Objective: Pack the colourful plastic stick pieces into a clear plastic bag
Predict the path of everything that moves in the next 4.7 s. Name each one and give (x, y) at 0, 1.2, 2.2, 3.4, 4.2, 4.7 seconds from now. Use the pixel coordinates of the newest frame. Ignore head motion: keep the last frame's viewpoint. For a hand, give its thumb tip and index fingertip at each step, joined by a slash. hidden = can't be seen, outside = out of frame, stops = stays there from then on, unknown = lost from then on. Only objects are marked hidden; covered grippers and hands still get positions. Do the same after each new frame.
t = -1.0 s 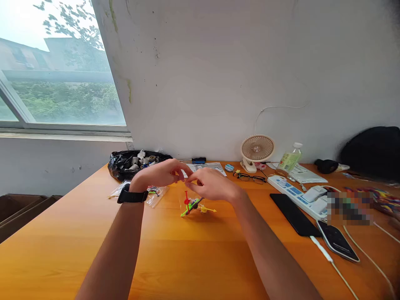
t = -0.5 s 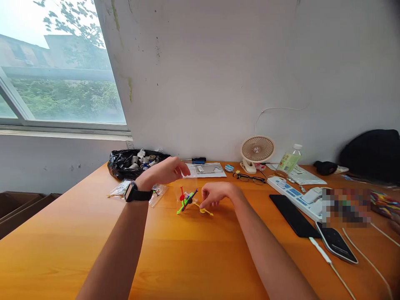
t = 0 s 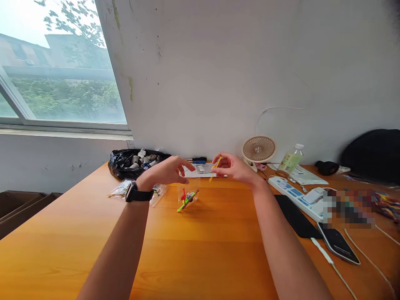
clear plastic bag of colourful sticks: (188, 196) (187, 195) (199, 197) (200, 232) (198, 227) (200, 230)
yellow plastic stick piece: (215, 167) (194, 192) (205, 196) (206, 229) (203, 226) (206, 229)
left hand: (188, 181)/(195, 172) (186, 186)/(193, 179) (196, 195)/(194, 181) (199, 201)/(200, 204) (195, 201)/(194, 199) (197, 203)/(196, 199)
right hand: (211, 170)/(214, 166) (200, 178)/(195, 182) (209, 177)/(208, 183) (208, 205)/(207, 202) (213, 201)/(209, 207) (209, 203)/(210, 207)

